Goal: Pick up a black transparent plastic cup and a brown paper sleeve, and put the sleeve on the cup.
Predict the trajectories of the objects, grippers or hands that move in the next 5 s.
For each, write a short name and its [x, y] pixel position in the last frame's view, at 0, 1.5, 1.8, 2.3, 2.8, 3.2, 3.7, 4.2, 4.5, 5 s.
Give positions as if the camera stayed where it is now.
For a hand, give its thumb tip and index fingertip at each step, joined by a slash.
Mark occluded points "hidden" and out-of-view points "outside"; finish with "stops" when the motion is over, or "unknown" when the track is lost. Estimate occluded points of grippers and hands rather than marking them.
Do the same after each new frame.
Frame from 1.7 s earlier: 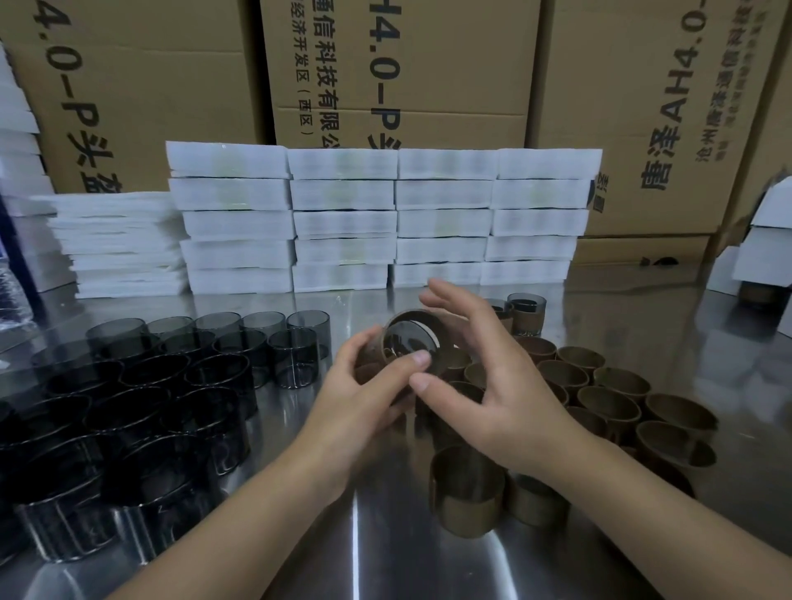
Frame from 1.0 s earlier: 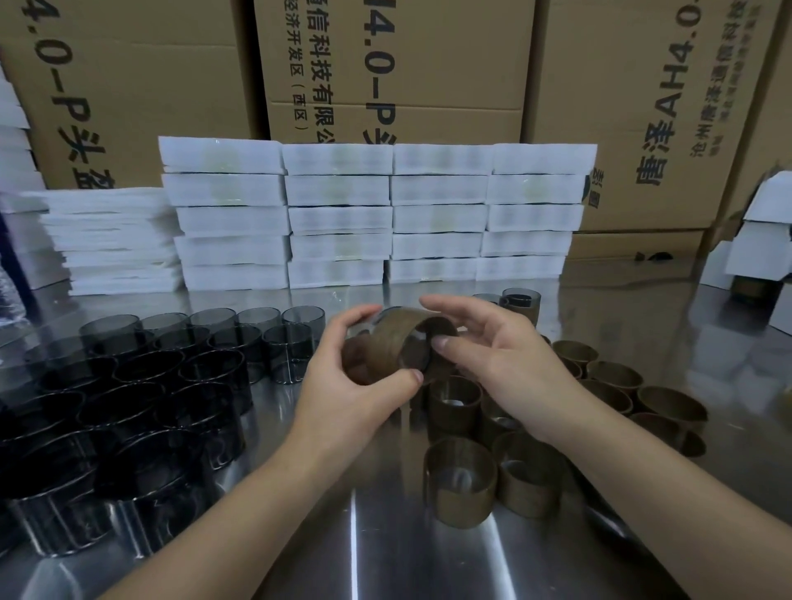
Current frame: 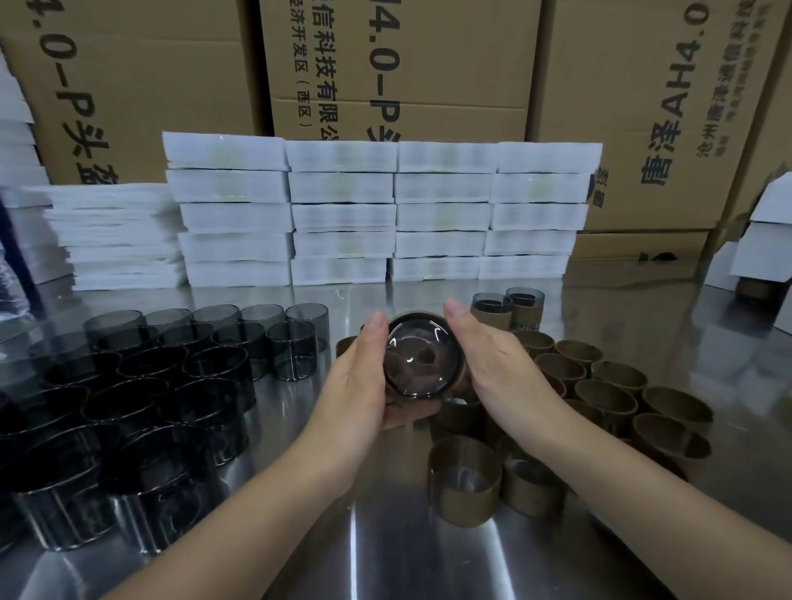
black transparent plastic cup: [420, 355] [425, 367] [439, 280] [452, 314] [461, 319] stops
brown paper sleeve: [422, 351] [428, 364] [444, 276] [450, 323] [456, 329] [461, 333] stops
black transparent plastic cup: [293, 350] [293, 350] [293, 350] [293, 350] [293, 350] [288, 353] [294, 338] [430, 302] [375, 353] [380, 355]
left hand: [388, 319]/[440, 331] [371, 329]/[404, 336] [383, 340]/[394, 334] [429, 374]/[425, 350] [420, 367]/[418, 363] [386, 364]/[397, 362] [400, 375]/[423, 369] [385, 345]/[399, 336] [340, 315]/[394, 330] [346, 326]/[394, 337]
right hand: [445, 304]/[407, 352] [427, 322]/[439, 372] [442, 262]/[446, 275] [452, 311]/[454, 321] [340, 308]/[339, 296] [288, 365]/[284, 329] [291, 358]/[302, 366] [407, 311]/[415, 293] [360, 382]/[363, 312] [352, 378]/[371, 296]

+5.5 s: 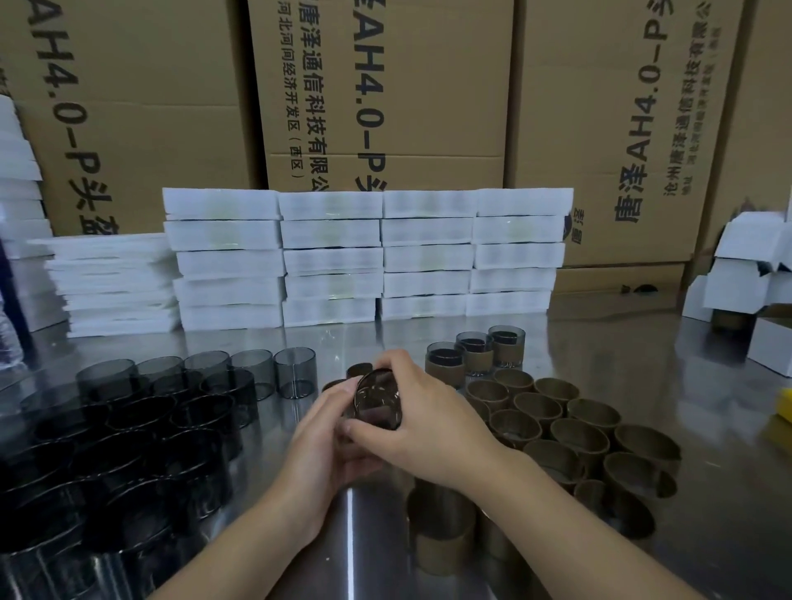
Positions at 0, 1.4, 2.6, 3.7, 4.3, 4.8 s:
black transparent plastic cup: [379, 398] [387, 414] [361, 395] [384, 386] [376, 380] [371, 376]
left hand: [361, 390]/[381, 382] [387, 400]/[395, 383] [343, 388]/[358, 366] [378, 416]/[375, 364] [362, 379]/[374, 362] [349, 370]/[409, 389]
right hand: [335, 422]/[366, 366] [375, 359]/[395, 380] [386, 398]/[358, 346] [362, 372]/[383, 343] [348, 370]/[380, 330] [366, 356]/[348, 368]

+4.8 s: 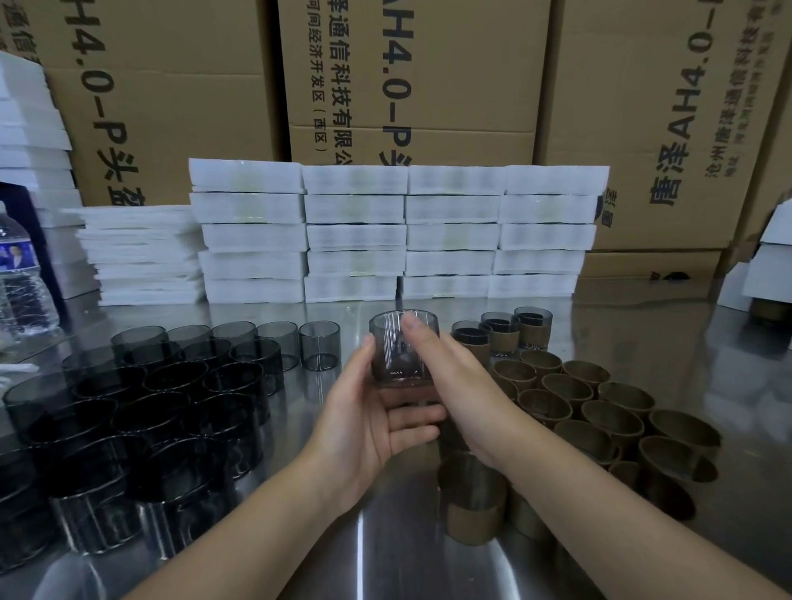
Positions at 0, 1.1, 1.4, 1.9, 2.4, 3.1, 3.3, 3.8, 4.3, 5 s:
black transparent plastic cup: [403, 348] [422, 346] [414, 342] [414, 343] [410, 349] [379, 353] [387, 359] [399, 365] [415, 362] [409, 370]
left hand: [383, 339]/[442, 361] [418, 363]/[412, 320] [393, 350]/[429, 354] [387, 344]/[436, 365] [405, 345]/[428, 344] [360, 335]/[409, 361] [360, 335]/[412, 357] [379, 339]/[424, 383] [381, 342]/[426, 395] [379, 344]/[430, 389]
right hand: [403, 325]/[379, 339] [404, 324]/[410, 336] [422, 312]/[389, 350] [416, 305]/[376, 350] [393, 322]/[406, 365] [374, 371]/[384, 305] [368, 376]/[384, 306] [359, 376]/[387, 317] [378, 347]/[394, 329] [396, 332]/[393, 323]

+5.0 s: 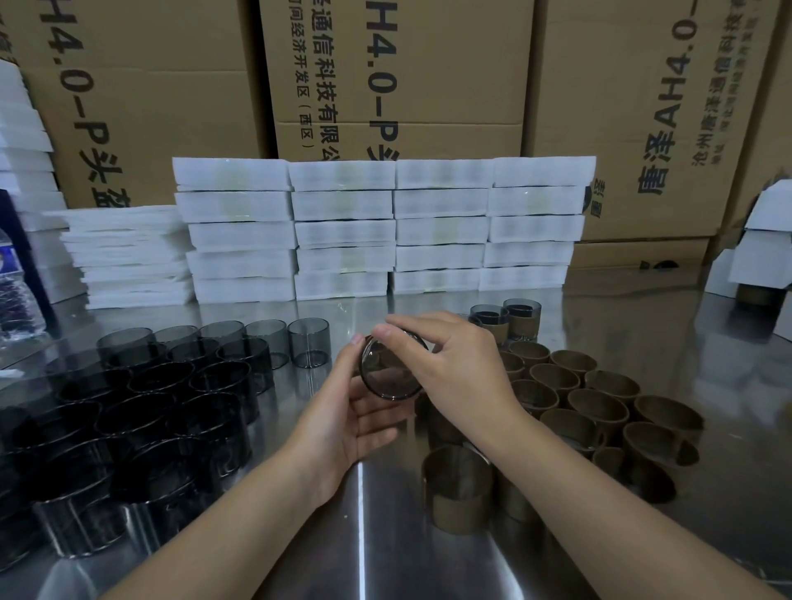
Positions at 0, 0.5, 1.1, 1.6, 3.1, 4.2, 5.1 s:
black transparent plastic cup: [394, 364] [372, 372] [333, 369] [328, 371] [366, 354] stops
brown paper sleeve: [458, 489] [458, 489] [398, 457] [402, 352] [376, 342] [371, 351] [374, 368]
left hand: [363, 339]/[416, 382] [349, 331]/[402, 354] [306, 334]/[348, 351] [292, 335]/[338, 347] [366, 359]/[361, 319] [326, 312]/[391, 328] [328, 321]/[380, 340]
right hand: [378, 326]/[377, 318] [386, 320]/[383, 323] [367, 482]/[391, 453] [378, 349]/[417, 374] [399, 351]/[357, 329] [396, 298]/[365, 335] [399, 311]/[369, 359]

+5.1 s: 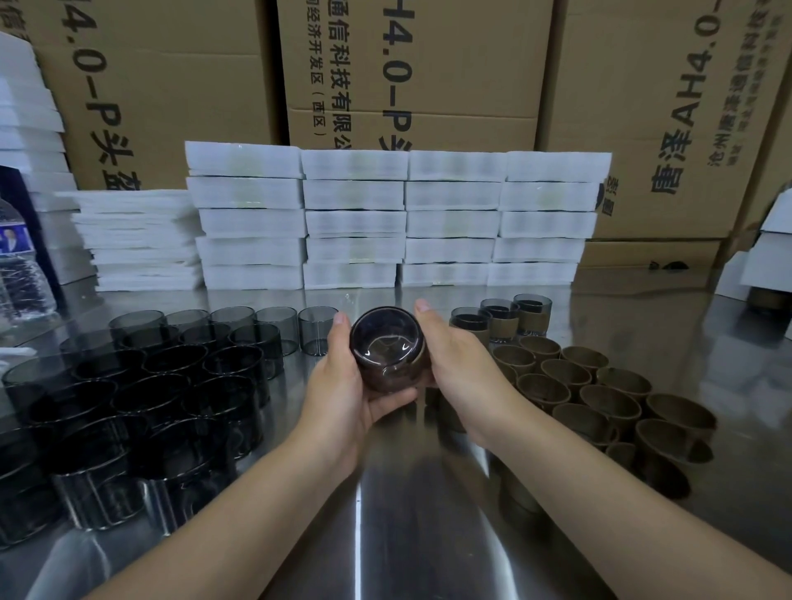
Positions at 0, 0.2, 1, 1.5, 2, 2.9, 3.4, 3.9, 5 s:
black transparent plastic cup: [389, 346] [387, 347] [385, 348] [402, 303] [415, 291] [432, 315] stops
brown paper sleeve: [391, 355] [390, 356] [388, 357] [416, 300] [412, 299] [425, 317] [431, 327] stops
black transparent plastic cup: [318, 330] [318, 330] [318, 330] [318, 330] [318, 330] [318, 330] [315, 332] [367, 297] [388, 328]
left hand: [344, 308]/[395, 328] [345, 310]/[394, 328] [342, 311]/[392, 327] [383, 338]/[414, 352] [447, 393]/[464, 407] [450, 399]/[465, 406] [392, 384]/[423, 374] [416, 382]/[433, 398] [417, 368]/[365, 307]
right hand: [415, 300]/[383, 348] [414, 302]/[384, 351] [409, 303]/[386, 357] [409, 284]/[411, 291] [423, 290]/[415, 289] [345, 328]/[326, 300] [328, 338]/[320, 326] [371, 298]/[367, 287] [405, 347]/[406, 339]

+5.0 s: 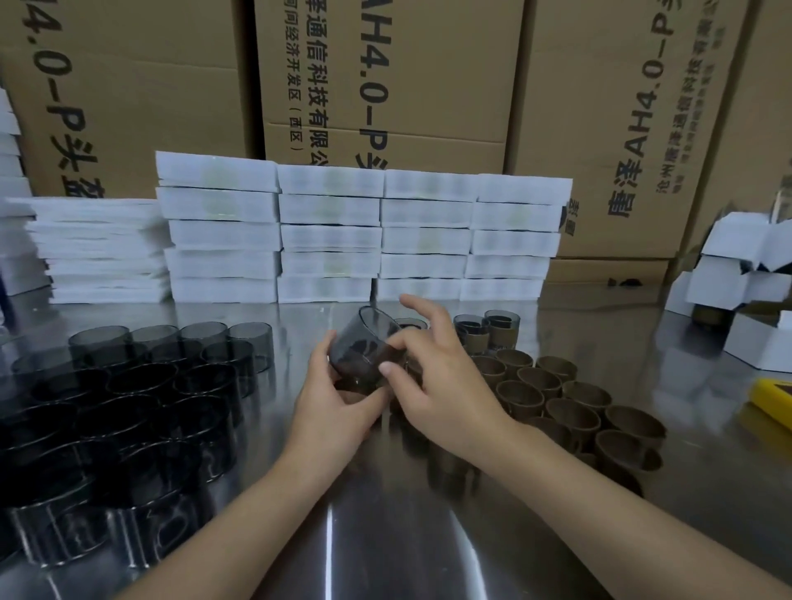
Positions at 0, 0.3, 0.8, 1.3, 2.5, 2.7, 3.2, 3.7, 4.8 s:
black transparent plastic cup: [365, 346] [391, 374] [392, 383] [396, 387] [399, 385] [399, 387] [406, 393] [403, 392] [417, 394]
brown paper sleeve: hidden hidden hidden hidden [497, 370] [463, 360] [411, 398] [404, 398] [406, 417]
left hand: [394, 385]/[343, 325] [396, 422]/[390, 351] [405, 426]/[403, 356] [416, 423]/[408, 364] [427, 428]/[407, 374] [433, 433]/[410, 372] [430, 446]/[410, 367] [426, 433]/[403, 357] [440, 449]/[417, 362]
right hand: [382, 365]/[383, 357] [378, 414]/[392, 320] [373, 412]/[380, 336] [372, 416]/[380, 340] [462, 366]/[497, 389] [429, 345]/[430, 352] [376, 439]/[380, 363] [357, 418]/[385, 361] [380, 377]/[411, 379]

